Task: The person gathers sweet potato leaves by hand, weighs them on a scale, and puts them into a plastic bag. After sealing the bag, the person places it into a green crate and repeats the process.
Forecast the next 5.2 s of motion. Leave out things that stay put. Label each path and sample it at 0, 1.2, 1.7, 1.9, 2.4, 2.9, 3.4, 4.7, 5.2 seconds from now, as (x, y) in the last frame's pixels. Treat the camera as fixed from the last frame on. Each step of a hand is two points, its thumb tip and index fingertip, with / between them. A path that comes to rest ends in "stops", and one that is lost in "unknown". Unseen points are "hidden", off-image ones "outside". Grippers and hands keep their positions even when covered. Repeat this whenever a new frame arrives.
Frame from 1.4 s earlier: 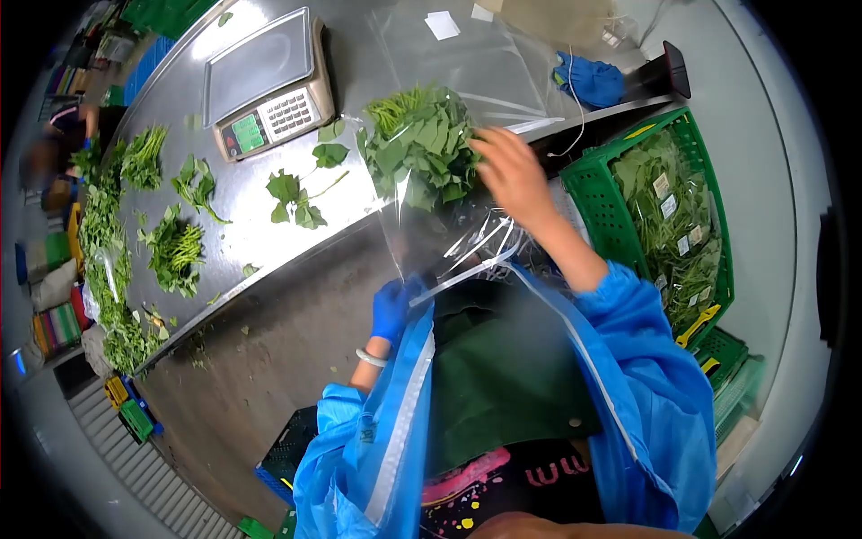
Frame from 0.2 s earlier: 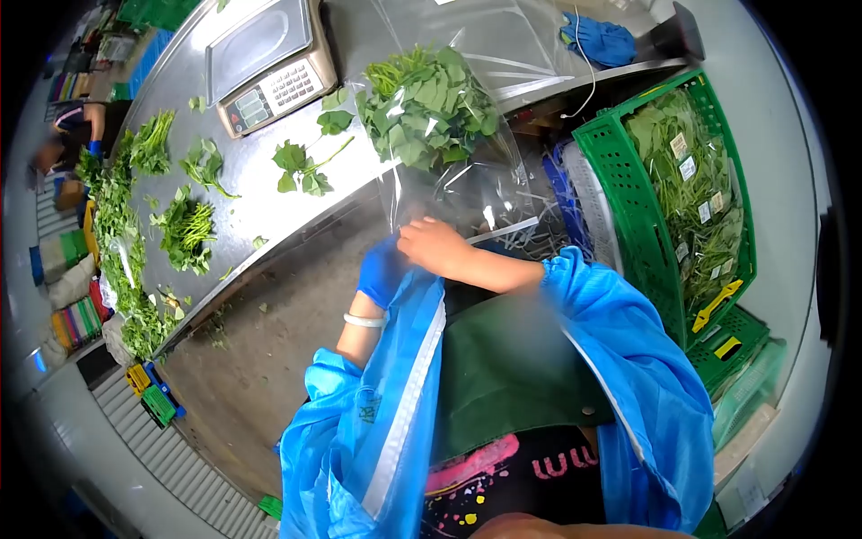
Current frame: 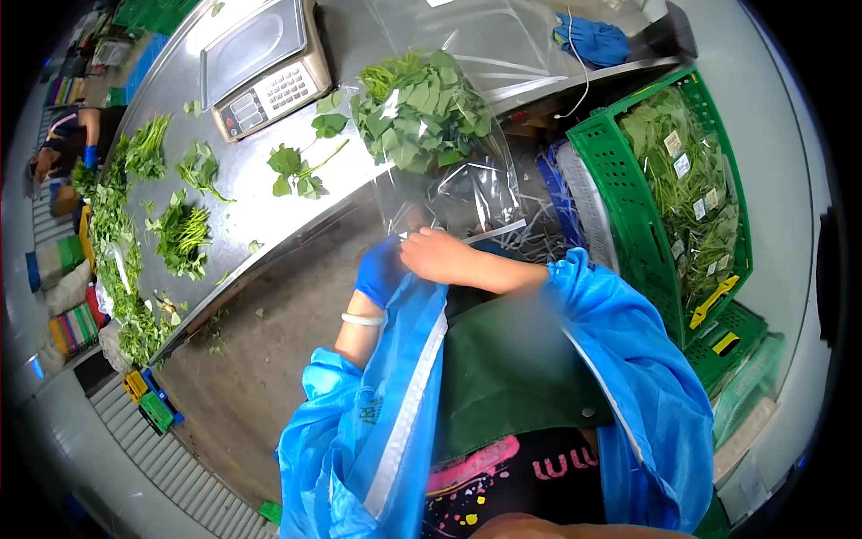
clear bag filled with sweet potato leaves: (428, 135) (401, 117) (400, 113) (405, 113) (373, 83) (474, 28) (767, 188) (699, 171) (537, 100)
left hand: (398, 246)/(407, 244) (380, 213)/(386, 190) (353, 165)/(366, 178) (353, 166)/(365, 178) (349, 154)/(345, 143) (367, 112)/(364, 69) (613, 128)/(618, 109) (533, 147)/(528, 131) (235, 255)/(240, 248)
right hand: (418, 265)/(417, 260) (499, 167)/(491, 158) (494, 124)/(496, 134) (490, 116)/(493, 115) (452, 105)/(468, 74) (464, 88)/(452, 64) (700, 208)/(718, 157) (697, 196)/(708, 182) (236, 200)/(240, 194)

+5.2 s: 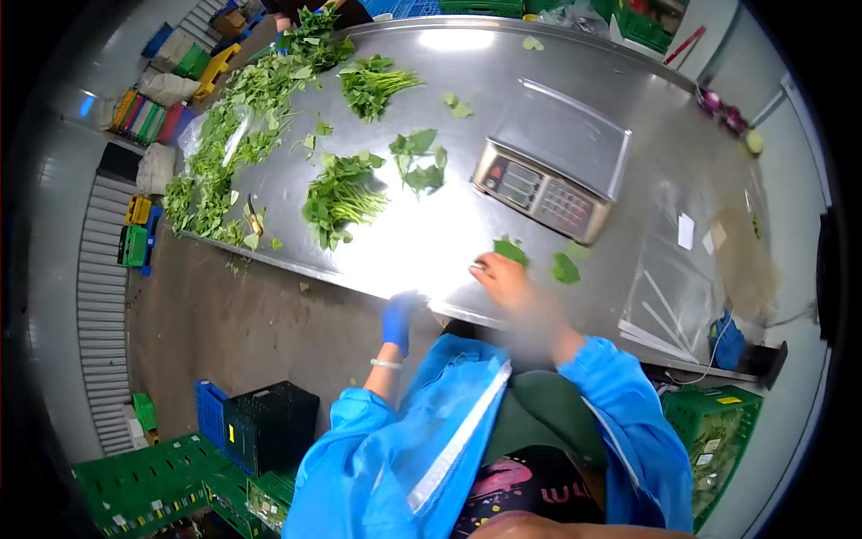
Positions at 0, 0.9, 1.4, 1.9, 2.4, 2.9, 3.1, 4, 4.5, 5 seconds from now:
large bunch of sweet potato leaves: (343, 197) (342, 197) (351, 148) (559, 122) stops
small bunch of sweet potato leaves: (419, 160) (383, 157) hidden hidden hidden hidden hidden hidden hidden hidden
medium bunch of sweet potato leaves: (373, 85) (373, 85) (373, 85) (373, 85) (376, 78) (383, 126) (408, 174) (397, 186) stops
left hand: (413, 294)/(418, 290) (350, 230)/(350, 228) (358, 174)/(363, 168) (543, 134)/(544, 131) (389, 79)/(391, 63) (396, 137)/(402, 133) (398, 184)/(412, 172) (408, 196)/(418, 194) (412, 199)/(422, 198) (412, 194)/(418, 191)
right hand: (481, 272)/(484, 268) (380, 183)/(385, 176) (368, 177)/(378, 163) (566, 151)/(581, 148) (487, 161)/(486, 155) (391, 138)/(408, 126) (399, 197)/(404, 197) (545, 121)/(545, 115) (555, 121)/(561, 119) (549, 112)/(556, 112)

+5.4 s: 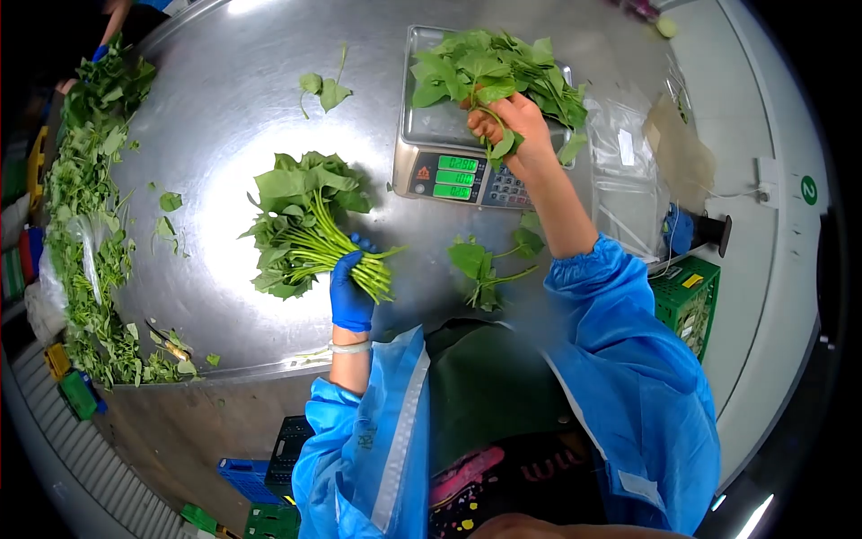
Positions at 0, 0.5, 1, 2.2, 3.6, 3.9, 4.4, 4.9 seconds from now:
medium bunch of sweet potato leaves: (315, 226) (318, 230) (313, 239) (328, 240) (362, 245) (373, 254) (375, 261) (398, 251)
left hand: (356, 257)/(355, 238) (361, 260)/(359, 242) (355, 265)/(354, 246) (345, 265)/(360, 251) (396, 255)/(407, 245) (407, 267)/(416, 257) (424, 271)/(427, 258) (435, 266)/(427, 248)
right hand: (487, 98)/(475, 91) (476, 118)/(451, 113) (441, 146)/(414, 137) (372, 247)/(370, 239) (409, 285)/(413, 268) (425, 275)/(428, 263) (470, 264)/(469, 246) (545, 136)/(552, 118)

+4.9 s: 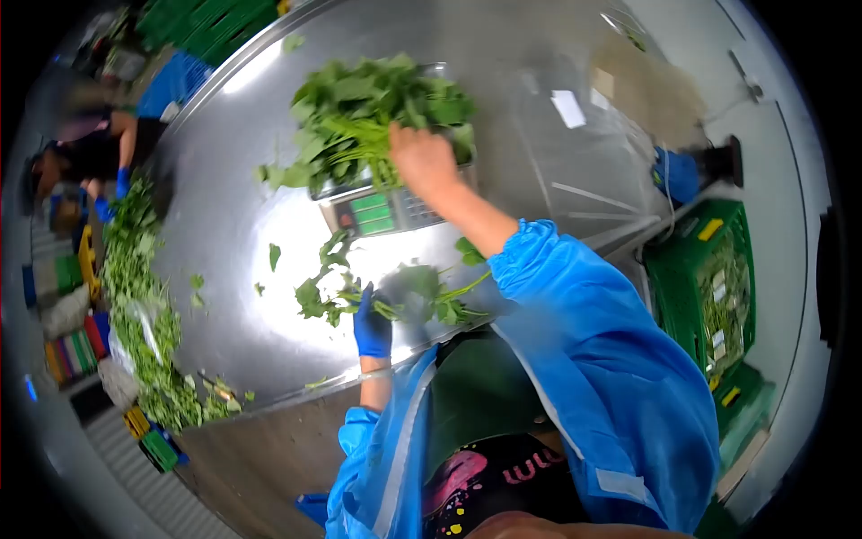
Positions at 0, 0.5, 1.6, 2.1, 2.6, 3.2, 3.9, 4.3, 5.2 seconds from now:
large bunch of sweet potato leaves: (384, 115) (384, 115) (384, 115) (368, 122) (364, 116) (551, 111) (556, 148) (556, 148) (589, 147)
medium bunch of sweet potato leaves: (337, 290) (331, 299) (283, 235) (312, 146) hidden hidden hidden hidden hidden
translucent beige plastic sheet: (646, 94) (643, 87) (557, 165) (557, 165) (557, 165) (557, 165) (553, 162) (556, 159) (568, 165)
left hand: (366, 296)/(362, 282) (364, 294)/(357, 282) (341, 231)/(337, 214) (344, 168)/(343, 163) (346, 121)/(340, 125) (555, 137)/(547, 135) (514, 205)/(507, 200) (520, 189)/(512, 189) (541, 164)/(530, 159)
right hand: (400, 153)/(401, 133) (593, 115)/(601, 109) (413, 212)/(405, 188) (399, 179)/(407, 149) (371, 131)/(383, 121) (576, 136)/(571, 128) (621, 153)/(619, 145) (620, 146)/(614, 134) (616, 195)/(617, 194)

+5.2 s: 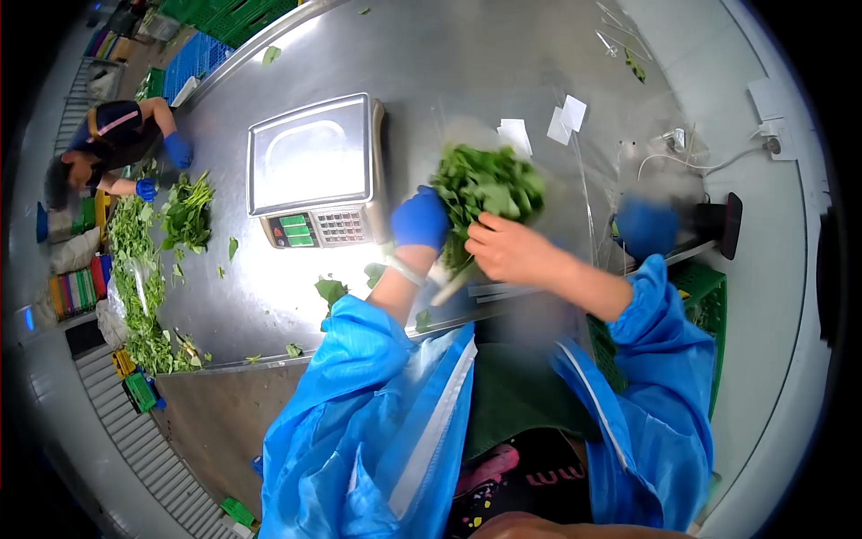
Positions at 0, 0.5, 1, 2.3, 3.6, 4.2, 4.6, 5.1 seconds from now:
large bunch of sweet potato leaves: (485, 195) (483, 240) (487, 244) (562, 357) (571, 309) (500, 295) (490, 331) (490, 332)
translucent beige plastic sheet: (474, 209) (464, 247) (466, 253) (546, 354) (538, 270) (459, 239) (454, 266) (477, 280)
clear plastic bag with label: hidden (514, 196) (514, 196) (550, 219) (574, 324) (500, 311) (486, 364) (480, 341)
left hand: (434, 207)/(427, 200) (456, 269)/(448, 229) (466, 279)/(453, 242) (519, 266)/(528, 262) (508, 350)/(510, 343) (415, 316)/(432, 324) (347, 310)/(360, 316) (385, 345)/(397, 327)
right hand: (493, 256)/(494, 256) (469, 276)/(474, 273) (468, 276)/(434, 231) (579, 386)/(569, 363) (593, 328)/(580, 304) (590, 357)/(615, 345) (587, 377)/(590, 387) (456, 409)/(471, 411)

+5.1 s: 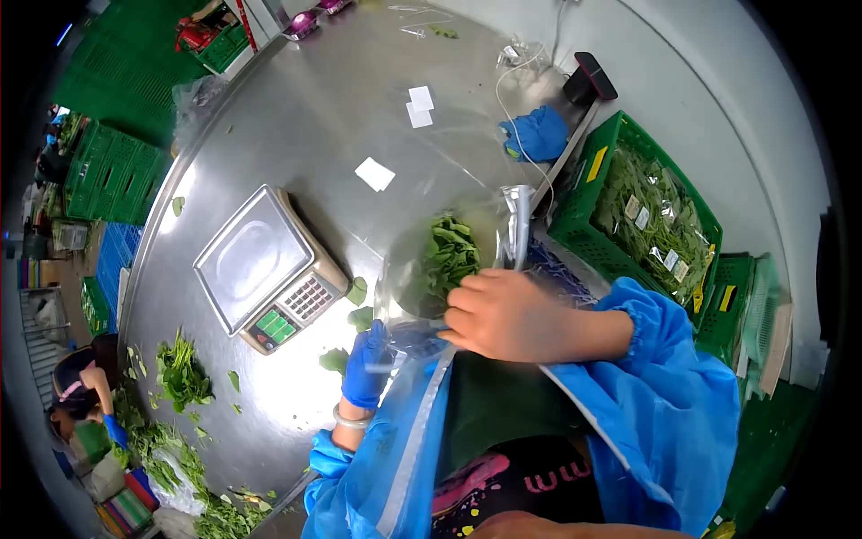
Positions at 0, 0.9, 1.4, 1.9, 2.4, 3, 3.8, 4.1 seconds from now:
large bunch of sweet potato leaves: (444, 259) (439, 281) (410, 285) (399, 266) (437, 290) (440, 282) (437, 285) (433, 281)
translucent beige plastic sheet: (438, 269) (507, 34) (429, 97) stops
clear plastic bag with label: (447, 276) (442, 287) (409, 297) (430, 304) (472, 320) (463, 302) (459, 305) (455, 305)
left hand: (387, 347)/(383, 318) (404, 366)/(406, 338) (365, 353)/(374, 340) (384, 393)/(408, 380) (466, 382)/(481, 375) (486, 399)/(484, 390) (467, 394)/(472, 387) (435, 394)/(423, 384)
right hand: (458, 324)/(471, 316) (685, 108)/(670, 79) (454, 232)/(443, 219) (539, 272)/(523, 269) (495, 302)/(479, 281) (493, 406)/(489, 400) (567, 357)/(563, 355) (578, 310)/(569, 301)

